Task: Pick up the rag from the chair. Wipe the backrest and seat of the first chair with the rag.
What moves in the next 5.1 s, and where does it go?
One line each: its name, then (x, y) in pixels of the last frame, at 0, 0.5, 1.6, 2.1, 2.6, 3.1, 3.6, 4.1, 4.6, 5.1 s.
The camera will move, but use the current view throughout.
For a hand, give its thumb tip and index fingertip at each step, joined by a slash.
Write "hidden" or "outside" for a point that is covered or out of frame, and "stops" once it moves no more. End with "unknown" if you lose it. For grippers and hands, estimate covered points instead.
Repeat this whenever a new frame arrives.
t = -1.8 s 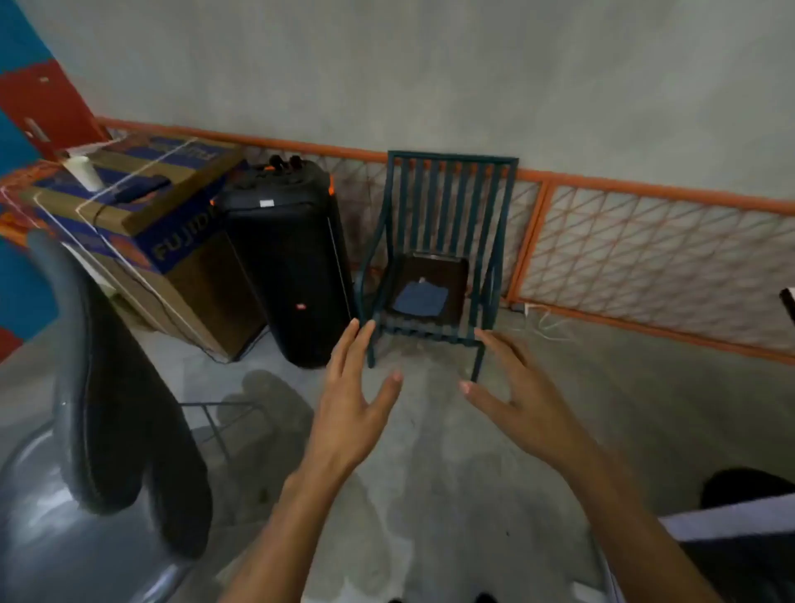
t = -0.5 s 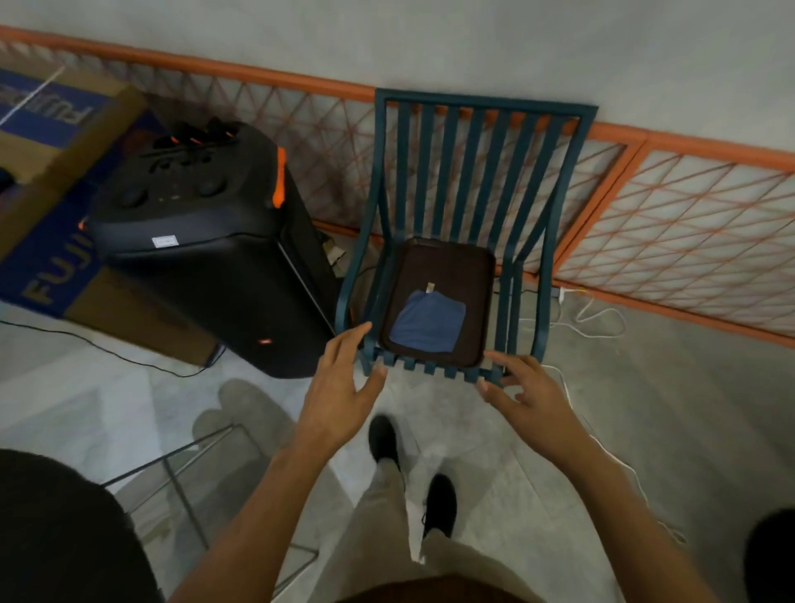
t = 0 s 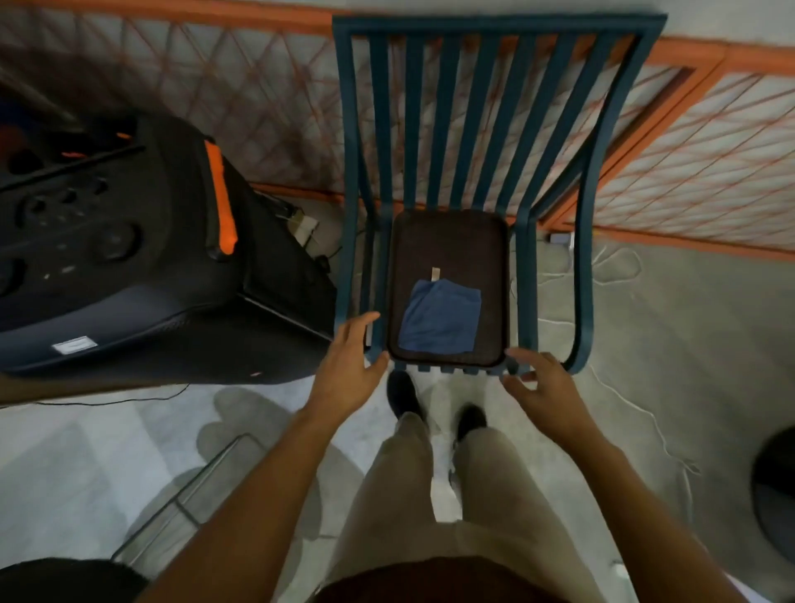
blue rag: (441, 317) (441, 317) (445, 309) (449, 310) (462, 309) (417, 316) (370, 366) (357, 504) outside outside
left hand: (385, 355)/(374, 314) (407, 348)/(405, 333) (416, 329)/(415, 322) (415, 303)/(416, 302) (419, 292)/(424, 290) (367, 300)/(370, 293) (342, 409)/(338, 389) (311, 595)/(296, 595) outside outside
right hand: (502, 379)/(506, 353) (471, 355)/(465, 356) (468, 332)/(467, 330) (482, 304)/(477, 303) (519, 295)/(512, 293) (491, 288)/(481, 290) (427, 300)/(418, 315) (368, 426)/(363, 441) outside outside

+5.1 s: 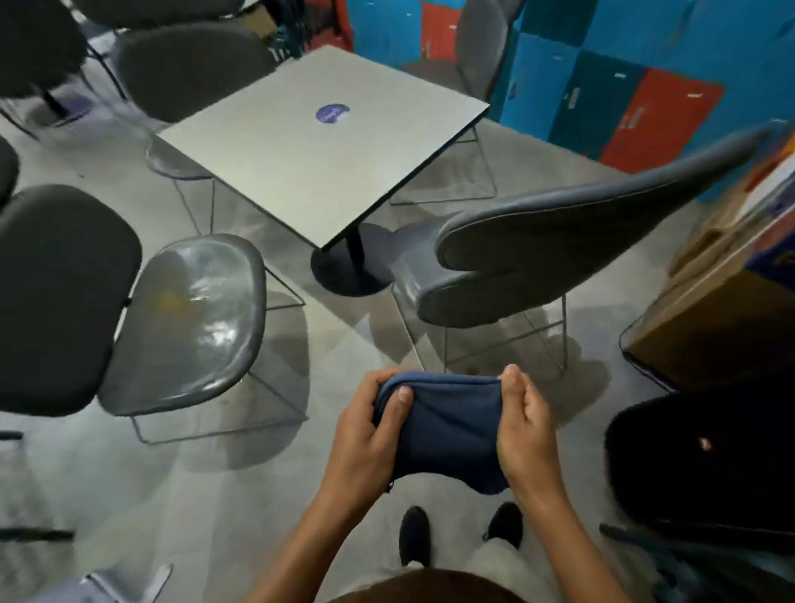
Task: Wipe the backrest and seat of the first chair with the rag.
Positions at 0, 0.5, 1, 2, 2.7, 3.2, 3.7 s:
blue rag: (447, 426) (289, 385) (236, 299) (47, 256) outside outside outside
left hand: (405, 387)/(413, 377) (239, 367)/(247, 358) (192, 297)/(195, 289) outside outside outside outside
right hand: (509, 369)/(483, 385) (313, 318)/(321, 346) (243, 244)/(251, 269) (43, 215)/(73, 232) outside outside outside

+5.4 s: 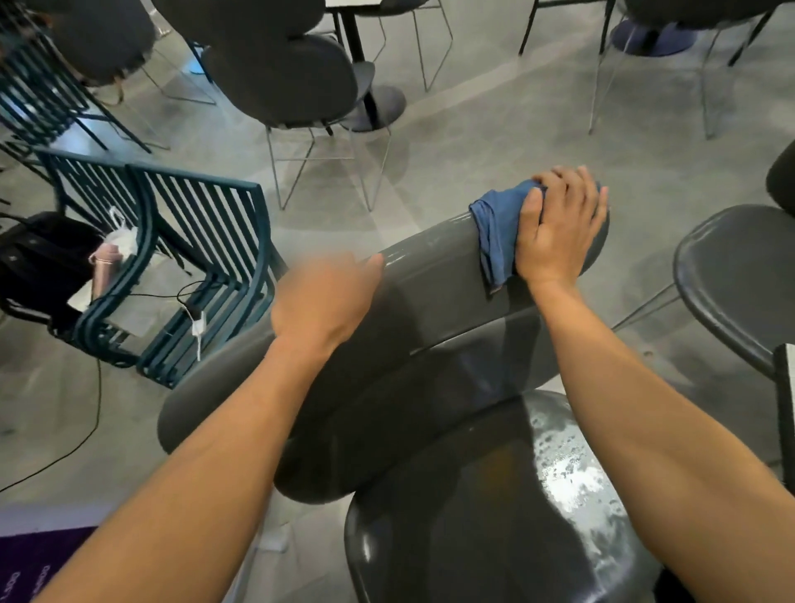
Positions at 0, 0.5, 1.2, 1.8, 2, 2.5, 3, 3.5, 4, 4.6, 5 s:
blue rag: (506, 228) (548, 218) (563, 217) (576, 216) (581, 253) (532, 250) (518, 287) (475, 303) (430, 300) (379, 296) (358, 317)
left hand: (377, 254)/(344, 283) (379, 254)/(343, 290) (375, 251)/(340, 286) (372, 252)/(341, 280) (371, 251)/(341, 280) (371, 250)/(341, 279) (372, 253)/(342, 282) (371, 253)/(345, 281) (285, 325)/(277, 304) (271, 327)/(271, 322) (266, 332)/(271, 315)
right hand: (543, 192)/(546, 184) (593, 204)/(606, 190) unknown

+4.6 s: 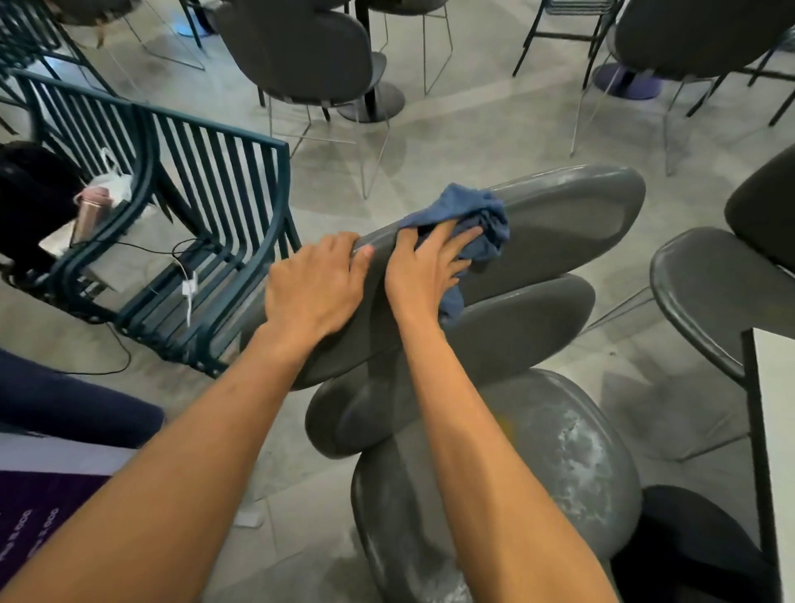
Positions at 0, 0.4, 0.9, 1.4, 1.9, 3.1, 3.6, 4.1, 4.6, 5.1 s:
blue rag: (462, 231) (438, 250) (409, 297) (395, 241) (359, 267) (306, 318) (368, 306) (319, 352) (378, 343) (420, 323)
left hand: (367, 245)/(353, 247) (361, 249)/(353, 241) (302, 256)/(310, 267) (257, 270)/(283, 277) (283, 254)/(291, 255) (281, 312)/(250, 286) (381, 316)/(406, 276) (322, 378)/(353, 343) (370, 379)/(386, 357) (414, 362)/(407, 359)
right hand: (410, 225)/(457, 210) (403, 268)/(443, 247) (379, 295)/(416, 283) (379, 242)/(393, 210) (344, 304)/(332, 262) (448, 205)/(445, 207) stops

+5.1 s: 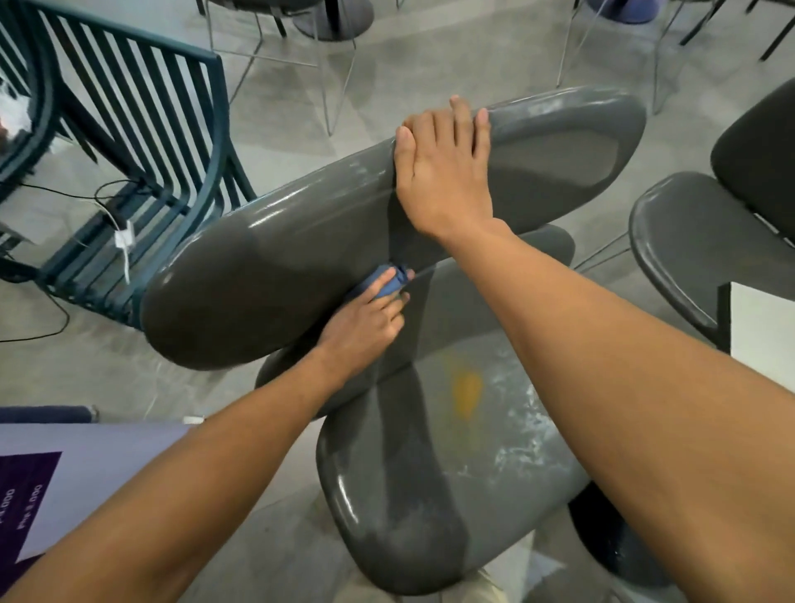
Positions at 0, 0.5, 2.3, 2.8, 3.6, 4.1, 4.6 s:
blue rag: (383, 283) (251, 376) (366, 589) (439, 451) (361, 340) (401, 290) (293, 357)
left hand: (375, 328)/(369, 323) (242, 461)/(282, 420) unknown
right hand: (411, 136)/(415, 139) (412, 163)/(410, 125) outside (417, 505)/(385, 473) (464, 290)/(459, 267) (471, 294)/(466, 255) (456, 294)/(463, 252)

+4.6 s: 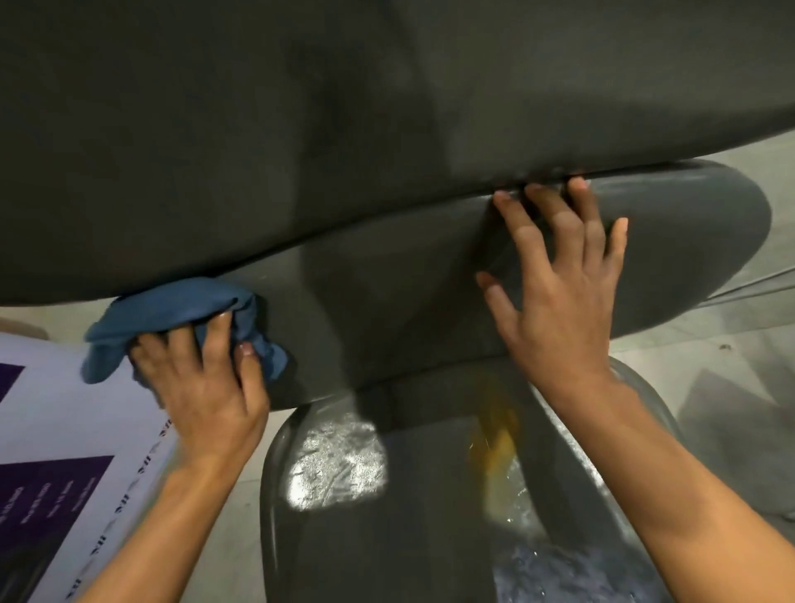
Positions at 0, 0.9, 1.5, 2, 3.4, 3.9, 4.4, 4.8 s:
blue rag: (184, 318) (536, 209) (580, 206) (710, 223) hidden hidden (558, 339) (521, 299)
left hand: (241, 341)/(219, 304) (539, 255)/(613, 210) (582, 257)/(632, 207) (667, 265)/(754, 186) (407, 283)/(425, 231) (408, 282)/(425, 228) (399, 280)/(427, 229) (395, 288)/(430, 248)
right hand: (489, 275)/(514, 193) (725, 230)/(721, 174) (756, 261)/(758, 204) (697, 252)/(686, 232) unknown

